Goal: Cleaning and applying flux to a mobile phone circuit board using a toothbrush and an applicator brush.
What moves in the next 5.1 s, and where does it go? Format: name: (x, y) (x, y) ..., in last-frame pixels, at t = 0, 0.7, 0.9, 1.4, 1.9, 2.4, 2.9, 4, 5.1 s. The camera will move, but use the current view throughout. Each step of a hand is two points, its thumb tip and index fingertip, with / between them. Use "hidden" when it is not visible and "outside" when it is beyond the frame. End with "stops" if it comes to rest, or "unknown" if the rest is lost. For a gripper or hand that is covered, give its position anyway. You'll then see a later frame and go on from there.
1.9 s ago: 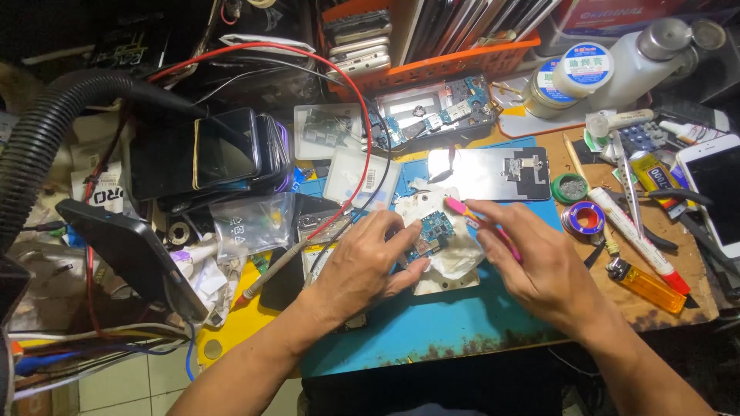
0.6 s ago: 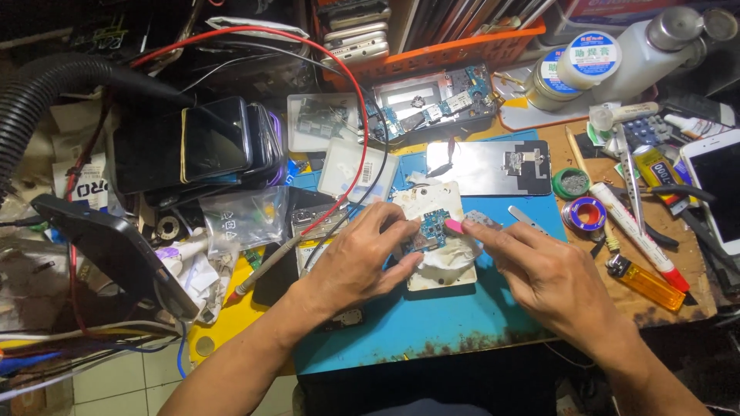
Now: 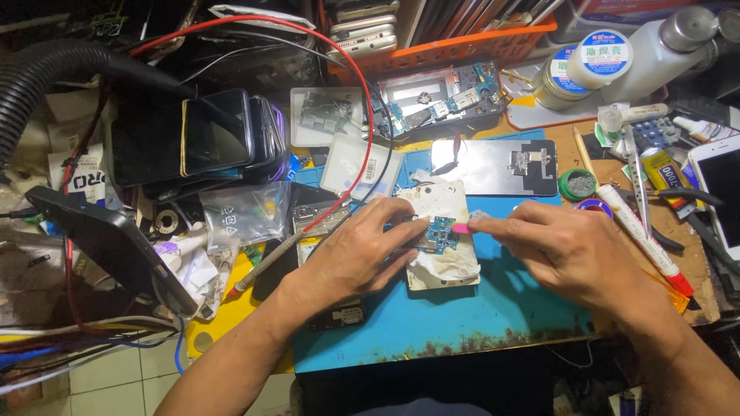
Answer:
pink toothbrush: (464, 229) (433, 232) (444, 237) (464, 238) (447, 216) (444, 225) (454, 245) (459, 238) (488, 228)
left hand: (414, 255)/(425, 223) (412, 250)/(428, 229) (411, 249)/(429, 229) (412, 253)/(426, 232) (418, 267)/(417, 231) (421, 269)/(414, 242) stops
right hand: (507, 244)/(473, 220) (472, 230)/(442, 228) (487, 237)/(455, 234) (502, 246)/(467, 236) (478, 248)/(452, 210) (468, 267)/(448, 219) (486, 286)/(461, 238) (489, 276)/(465, 237) (504, 246)/(493, 212)

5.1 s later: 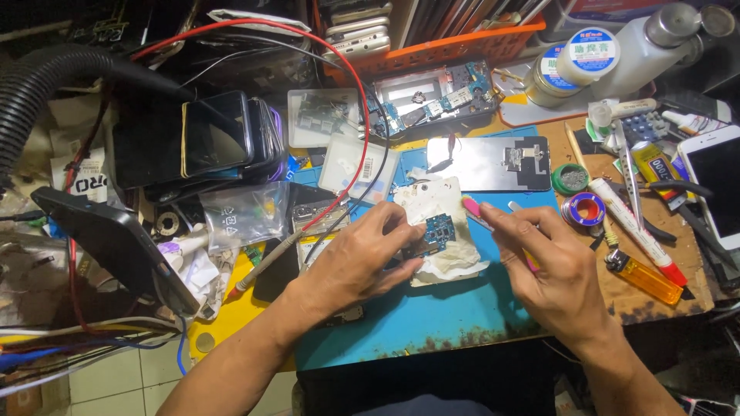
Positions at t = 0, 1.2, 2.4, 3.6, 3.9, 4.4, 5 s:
pink toothbrush: (483, 220) (437, 217) (433, 226) (656, 70) (701, 10) (665, 45) (430, 232)
left hand: (418, 263)/(416, 233) (417, 264)/(414, 235) (420, 263)/(415, 232) (421, 263)/(412, 230) (421, 263)/(415, 219) (421, 262)/(405, 228) (421, 259)/(401, 237)
right hand: (500, 237)/(488, 204) (470, 244)/(443, 213) (475, 259)/(439, 222) (677, 90)/(674, 51) (714, 24)/outside (682, 67)/(678, 22) (468, 256)/(438, 228)

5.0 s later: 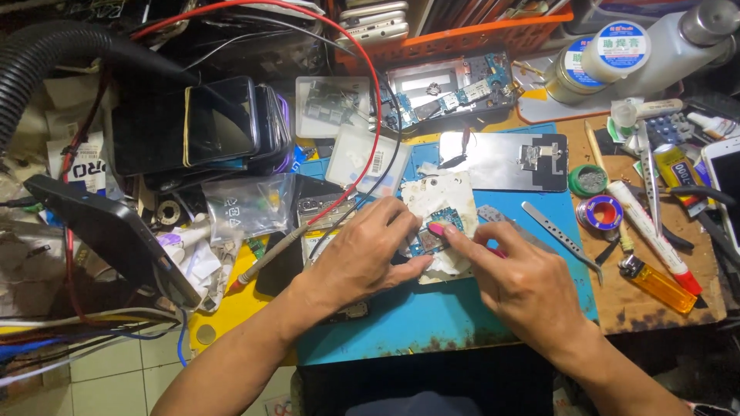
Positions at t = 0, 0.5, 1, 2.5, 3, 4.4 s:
pink toothbrush: (439, 231) (449, 242) (456, 239) (434, 221) (440, 231) (445, 216)
right hand: (477, 258)/(448, 228) (488, 273)/(454, 238) (493, 273)/(467, 235) (469, 253)/(439, 214) (476, 262)/(448, 227) (485, 252)/(448, 212)

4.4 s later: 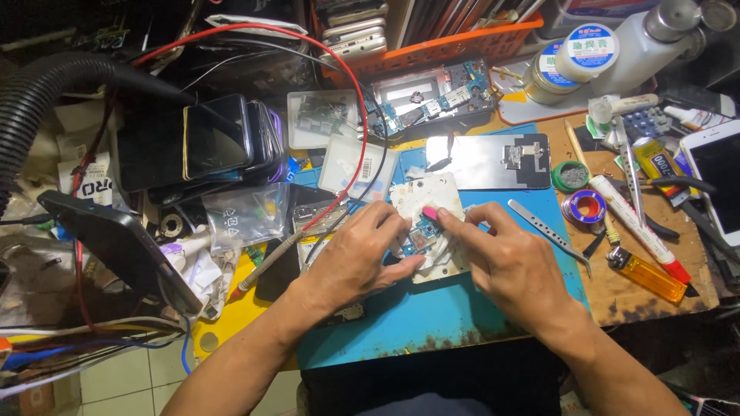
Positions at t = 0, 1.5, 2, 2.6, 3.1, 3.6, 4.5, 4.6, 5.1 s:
pink toothbrush: (434, 215) (447, 209) (453, 215) (453, 212) (447, 229) (442, 245) (447, 229) (445, 213) (435, 224)
right hand: (474, 248)/(435, 210) (480, 240)/(451, 200) (483, 246)/(460, 208) (484, 246)/(456, 206) (476, 263)/(447, 222) (479, 273)/(450, 240) (484, 256)/(454, 225) (472, 240)/(449, 208) (462, 251)/(440, 221)

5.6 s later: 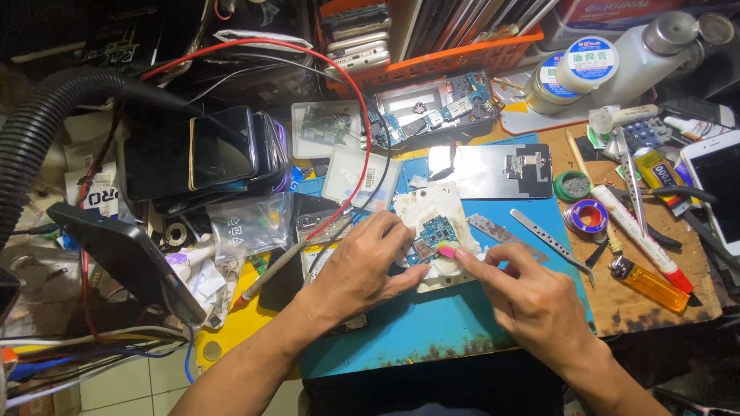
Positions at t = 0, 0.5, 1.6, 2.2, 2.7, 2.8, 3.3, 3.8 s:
pink toothbrush: (450, 253) (450, 243) (441, 232) (434, 224) (425, 226) (437, 228) (456, 212) (490, 164)
left hand: (426, 267)/(409, 242) (425, 268)/(408, 243) (425, 268)/(409, 243) (424, 268)/(410, 239) (424, 267)/(404, 247) (425, 268)/(410, 242) (424, 268)/(409, 237) (418, 254)/(410, 213)
right hand: (483, 275)/(457, 251) (481, 273)/(458, 240) (476, 262)/(449, 229) (478, 260)/(441, 221) (459, 259)/(431, 223) (476, 258)/(445, 224) (476, 234)/(457, 200) (460, 190)/(455, 187)

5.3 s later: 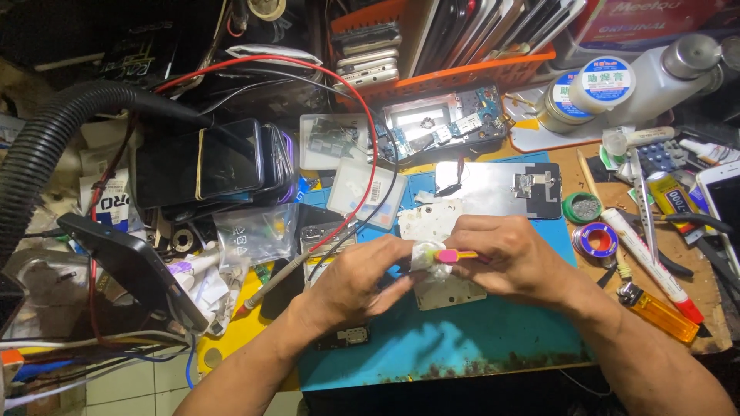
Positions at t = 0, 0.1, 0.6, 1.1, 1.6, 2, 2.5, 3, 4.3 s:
pink toothbrush: (458, 255) (463, 245) (453, 247) (508, 205) (484, 227) (485, 226) (486, 226) (481, 230) (490, 224)
blue phone circuit board: (405, 265) (399, 264) (409, 255) (419, 244) (418, 241) (417, 243) (415, 247) (415, 251) (413, 242)
crumpled white tissue: (430, 261) (427, 255) (420, 237) (471, 216) (461, 234) (459, 233) (458, 234) (453, 237) (458, 231)
left hand: (416, 276)/(424, 252) (410, 274)/(416, 256) (413, 254)/(415, 238) (407, 249)/(413, 225) (405, 245)/(409, 222) (409, 259)/(415, 228) (414, 274)/(418, 232) (414, 289)/(416, 233) (404, 250)/(416, 226)
right hand: (445, 263)/(451, 265) (440, 258)/(455, 265) (425, 279)/(419, 216) (478, 219)/(469, 199) (446, 267)/(439, 216) (445, 264)/(436, 217) (446, 263)/(438, 220) (444, 266)/(434, 225) (444, 261)/(444, 223)

